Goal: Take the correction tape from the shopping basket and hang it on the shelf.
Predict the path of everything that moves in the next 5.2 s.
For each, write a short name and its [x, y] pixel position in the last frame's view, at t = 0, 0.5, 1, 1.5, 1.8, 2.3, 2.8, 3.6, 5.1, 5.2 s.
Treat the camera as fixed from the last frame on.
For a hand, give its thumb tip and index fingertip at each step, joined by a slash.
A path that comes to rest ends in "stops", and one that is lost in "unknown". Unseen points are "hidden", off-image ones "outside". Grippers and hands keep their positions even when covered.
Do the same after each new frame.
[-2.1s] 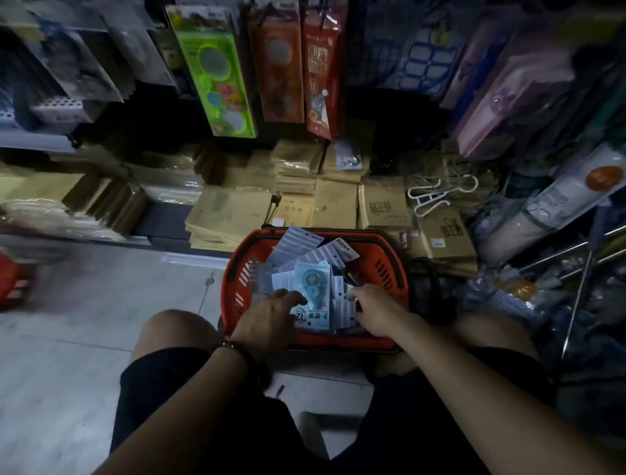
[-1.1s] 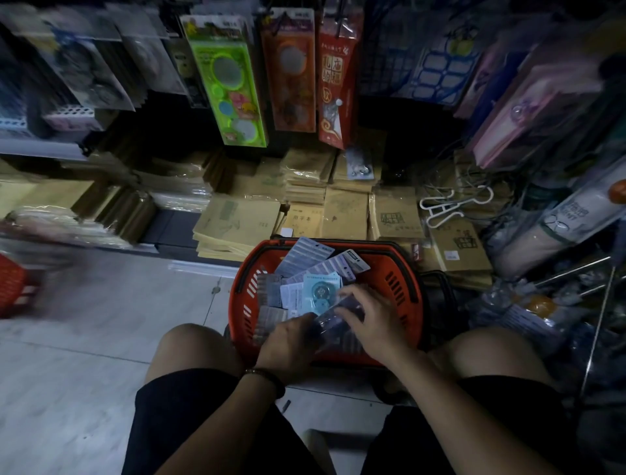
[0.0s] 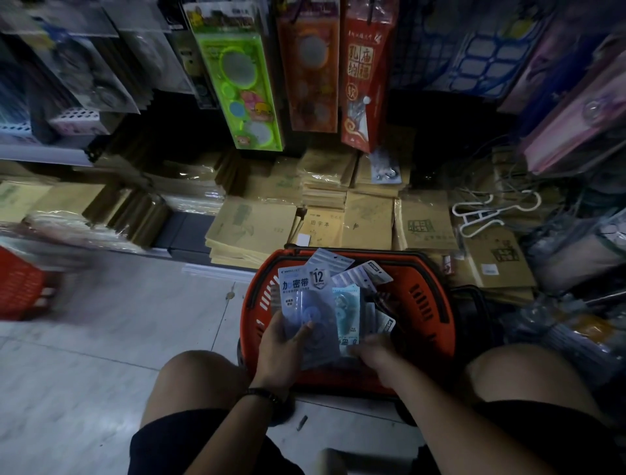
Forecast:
teal correction tape pack: [347, 318] [366, 316] [458, 360] hidden hidden hidden hidden hidden hidden hidden
blue correction tape pack: [308, 315] [297, 310] [389, 251] hidden hidden hidden hidden hidden hidden hidden
left hand: [309, 323]/[304, 312] [300, 308]/[292, 293] [376, 270]/[385, 253] outside unknown
right hand: [347, 354]/[350, 349] [391, 288]/[397, 306] [405, 226]/[424, 230] outside unknown

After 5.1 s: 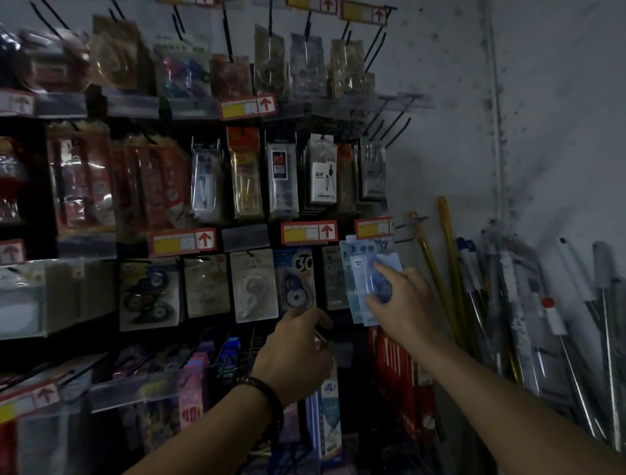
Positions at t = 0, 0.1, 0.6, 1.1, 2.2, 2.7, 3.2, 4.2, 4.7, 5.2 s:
blue correction tape pack: [378, 287] [376, 287] [361, 279] [356, 281] stops
left hand: [327, 339]/[333, 323] [330, 342]/[332, 327] [320, 366]/[317, 346] outside outside outside outside outside outside outside
right hand: [367, 293]/[379, 259] [368, 290]/[379, 259] [365, 309]/[362, 291] [308, 455]/[309, 423] outside outside outside outside outside outside

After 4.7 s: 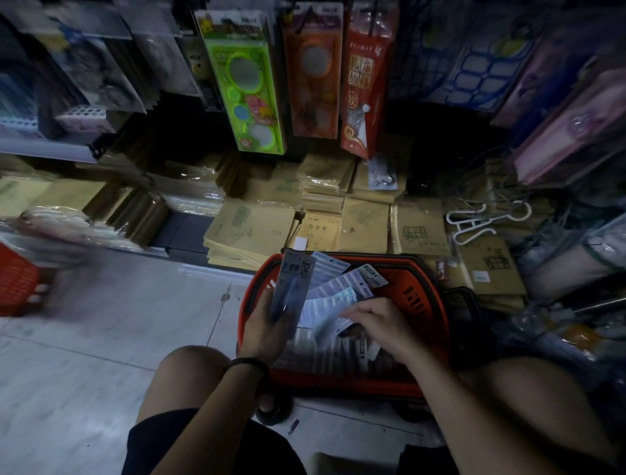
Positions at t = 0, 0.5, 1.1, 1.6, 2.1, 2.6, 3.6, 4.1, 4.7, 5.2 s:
blue correction tape pack: [291, 294] [303, 259] [355, 10] hidden hidden hidden hidden hidden hidden hidden
blue correction tape pack: [335, 319] [342, 339] hidden hidden hidden hidden hidden hidden hidden hidden
left hand: [297, 301]/[290, 288] [300, 298]/[304, 272] [420, 142]/[404, 86] unknown
right hand: [348, 317]/[341, 316] [358, 275]/[369, 297] [427, 187]/[463, 48] unknown

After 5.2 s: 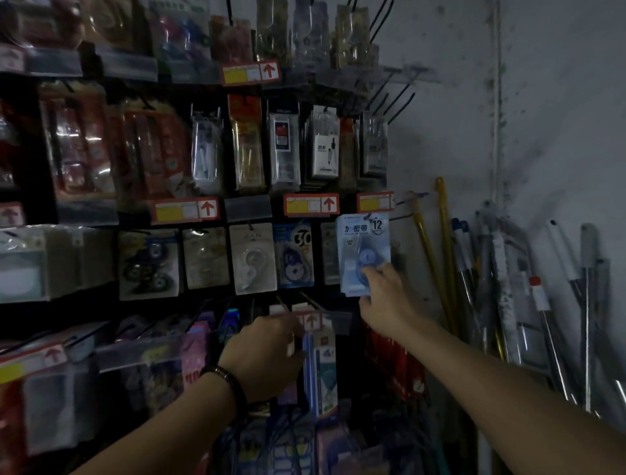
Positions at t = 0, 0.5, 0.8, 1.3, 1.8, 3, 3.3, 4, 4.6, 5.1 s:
teal correction tape pack: hidden hidden outside outside outside outside outside outside [313, 425] [379, 288]
blue correction tape pack: hidden hidden hidden hidden hidden outside outside outside [242, 474] [306, 316]
left hand: [304, 346]/[304, 331] outside outside outside outside outside outside outside [255, 474]/[257, 449] [305, 331]/[295, 314]
right hand: [364, 296]/[365, 272] outside outside outside outside outside outside outside [310, 470]/[326, 385] [371, 308]/[386, 265]

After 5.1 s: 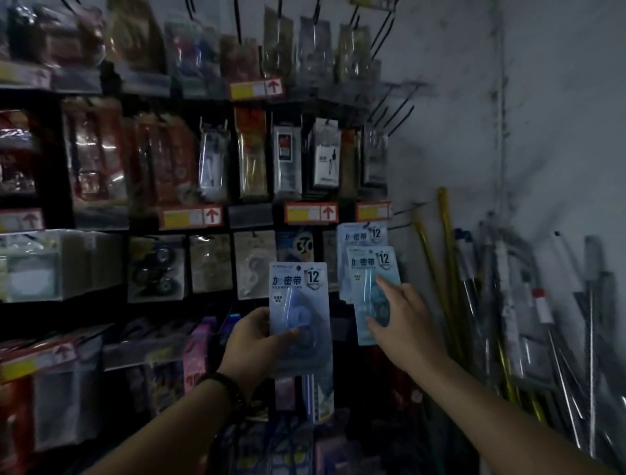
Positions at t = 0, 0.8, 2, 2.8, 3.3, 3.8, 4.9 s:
teal correction tape pack: [376, 294] [366, 263] [346, 263] hidden hidden hidden hidden
blue correction tape pack: [300, 318] [316, 288] [375, 266] [366, 262] [355, 267] stops
left hand: [302, 333]/[293, 317] [315, 298]/[309, 287] [332, 296]/[326, 283] [301, 331]/[304, 324] outside outside outside
right hand: [367, 313]/[382, 271] [358, 279]/[370, 245] [368, 283]/[380, 246] [359, 302]/[362, 275] outside outside outside

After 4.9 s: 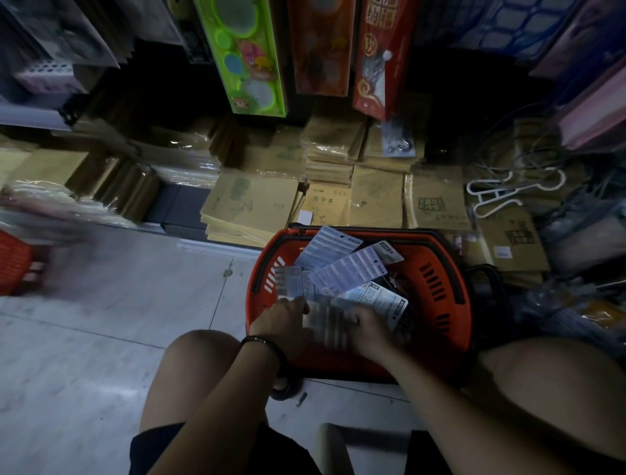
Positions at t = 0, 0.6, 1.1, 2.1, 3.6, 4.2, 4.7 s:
purple correction tape pack: hidden [352, 327] [344, 284] hidden hidden hidden hidden
grey correction tape pack: [328, 323] [350, 292] [304, 263] hidden hidden hidden hidden
left hand: [312, 329]/[308, 308] [335, 321]/[336, 278] [329, 279]/[328, 260] unknown
right hand: [339, 320]/[338, 326] [367, 281]/[355, 287] [339, 329]/[350, 266] unknown

